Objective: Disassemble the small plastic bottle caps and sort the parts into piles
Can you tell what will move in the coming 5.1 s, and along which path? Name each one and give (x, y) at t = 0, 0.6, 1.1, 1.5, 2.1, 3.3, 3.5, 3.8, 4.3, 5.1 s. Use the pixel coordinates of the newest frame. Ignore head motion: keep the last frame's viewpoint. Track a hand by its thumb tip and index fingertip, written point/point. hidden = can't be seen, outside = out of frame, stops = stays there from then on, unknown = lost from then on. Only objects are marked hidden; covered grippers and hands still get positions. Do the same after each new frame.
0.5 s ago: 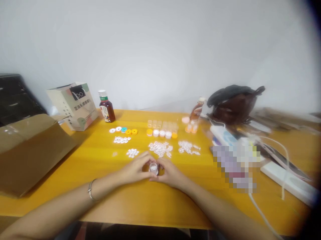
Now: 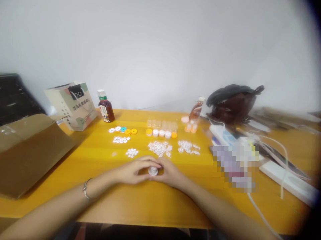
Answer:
clear plastic cap cover: (153, 169) (152, 161) (159, 125) (160, 125) hidden hidden hidden hidden hidden hidden
small white spout insert: (153, 171) (153, 170) (153, 169) (153, 169) (153, 169) (154, 162) (151, 158) (151, 158) (152, 158) (151, 153)
left hand: (154, 177)/(161, 165) (152, 165)/(158, 158) (158, 126)/(159, 121) (160, 128)/(161, 123) (158, 135)/(159, 132) (152, 166)/(155, 164) (152, 161)/(151, 159) (153, 161)/(148, 160) (155, 163)/(155, 157) (151, 159)/(154, 152)
right hand: (149, 178)/(154, 169) (149, 180)/(154, 169) (150, 180)/(156, 170) (150, 180)/(156, 170) (150, 179)/(155, 170) (151, 177)/(154, 170) (151, 179)/(152, 171) (155, 163)/(152, 161) (153, 160)/(152, 164) (152, 154)/(155, 160)

